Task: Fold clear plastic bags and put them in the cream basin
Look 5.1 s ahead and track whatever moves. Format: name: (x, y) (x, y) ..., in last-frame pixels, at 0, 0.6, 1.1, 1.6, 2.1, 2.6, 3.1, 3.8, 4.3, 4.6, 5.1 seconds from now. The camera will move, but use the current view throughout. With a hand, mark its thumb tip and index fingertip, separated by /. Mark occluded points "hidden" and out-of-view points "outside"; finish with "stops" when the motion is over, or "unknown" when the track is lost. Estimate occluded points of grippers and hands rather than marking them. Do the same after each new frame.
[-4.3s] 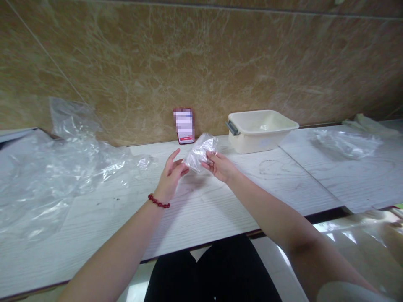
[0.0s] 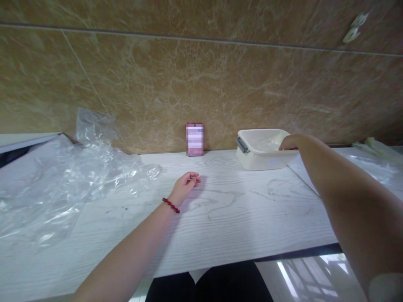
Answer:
clear plastic bag: (145, 175) (145, 175) (145, 175) (145, 175) (145, 175) (145, 174) (137, 167) (165, 175) (171, 177) (173, 176) (186, 191)
left hand: (197, 177)/(198, 176) (197, 178)/(199, 177) (198, 178)/(199, 177) (195, 182)/(197, 180) (153, 173)/(157, 165) (144, 174)/(142, 164) (143, 164)/(143, 164) (161, 162)/(166, 164) (162, 163)/(169, 159) (159, 163)/(166, 160) (162, 163)/(181, 166)

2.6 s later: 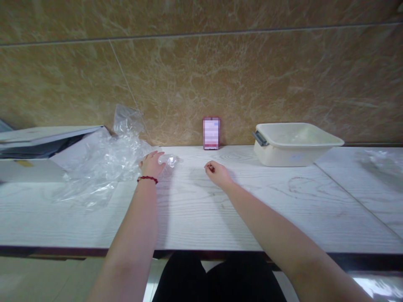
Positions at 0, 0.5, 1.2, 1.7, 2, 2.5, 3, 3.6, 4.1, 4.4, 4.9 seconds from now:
clear plastic bag: (165, 162) (159, 155) (183, 161) (188, 164) (190, 162) (201, 176) (203, 197) (208, 191) (217, 161) (219, 130) (218, 140)
left hand: (164, 162)/(163, 153) (164, 152)/(164, 153) (180, 150)/(184, 153) (180, 152)/(186, 148) (178, 151)/(184, 149) (181, 151)/(197, 155) (201, 171)/(207, 171) (202, 168)/(199, 169) (202, 133)/(202, 126) (205, 113)/(205, 111) (201, 134)/(202, 132)
right hand: (207, 169)/(205, 169) (206, 169)/(204, 169) (202, 168)/(203, 164) (198, 174)/(199, 164) (206, 164)/(209, 165) (215, 165)/(217, 159) (212, 176)/(209, 166) (221, 170)/(220, 162) (227, 142)/(228, 137) (235, 119)/(236, 113) (235, 138)/(237, 126)

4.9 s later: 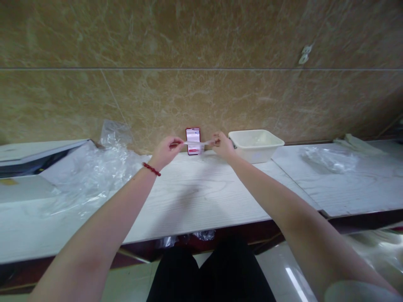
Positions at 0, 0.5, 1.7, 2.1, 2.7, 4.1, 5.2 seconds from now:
clear plastic bag: (196, 148) (198, 172) (200, 182) (201, 178) (196, 176) (192, 177) (186, 181)
left hand: (184, 144)/(184, 143) (187, 184)/(189, 183) (184, 205)/(186, 205) (198, 186)/(198, 176) (188, 180)/(184, 171) (192, 200)/(195, 182) (169, 170)/(166, 169)
right hand: (210, 145)/(211, 136) (210, 163)/(209, 161) (225, 178)/(219, 175) (200, 180)/(196, 174) (205, 173)/(206, 164) (205, 173)/(206, 164) (190, 177)/(185, 177)

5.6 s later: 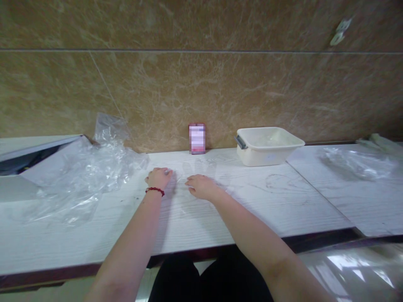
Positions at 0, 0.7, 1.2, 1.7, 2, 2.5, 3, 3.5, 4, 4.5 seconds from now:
left hand: (172, 171)/(168, 170) (173, 169)/(169, 169) (174, 170)/(171, 171) (174, 163)/(173, 162) (181, 172)/(172, 163) (178, 176)/(175, 172) (179, 170)/(178, 172) (181, 171)/(181, 172) (185, 178)/(182, 173) (177, 177)/(178, 176)

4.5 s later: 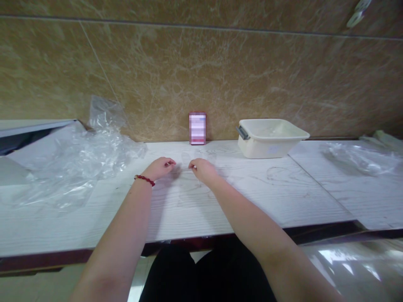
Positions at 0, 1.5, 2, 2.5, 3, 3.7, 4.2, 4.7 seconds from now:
clear plastic bag: (191, 172) (193, 170) (193, 171) (193, 170) (193, 170) (194, 171) (205, 165) (213, 169)
left hand: (176, 166)/(177, 166) (183, 171)/(184, 166) stops
right hand: (194, 168)/(189, 168) (203, 168)/(200, 170) (195, 170)/(193, 171) (199, 172)/(199, 169) (200, 171)/(200, 168) (203, 167)/(205, 163) (226, 153)/(226, 155) (231, 169)/(231, 171)

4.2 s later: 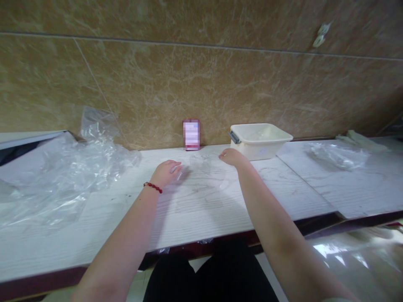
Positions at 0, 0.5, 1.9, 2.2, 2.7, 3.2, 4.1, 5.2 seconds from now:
clear plastic bag: (200, 170) (208, 173) (206, 175) (206, 175) (206, 177) (206, 179) (205, 178) (201, 180)
left hand: (182, 167)/(182, 165) (204, 179)/(206, 176) (207, 172)/(210, 174) (204, 171)/(206, 175) (201, 180)/(203, 177) (200, 181)/(203, 176) (208, 189)/(209, 181) (189, 179)/(188, 182)
right hand: (220, 157)/(220, 159) (225, 173)/(225, 174) (211, 179)/(207, 170) (214, 176)/(207, 170) (218, 180)/(213, 175) (216, 184)/(210, 177) (221, 189)/(211, 176) (221, 189)/(212, 176)

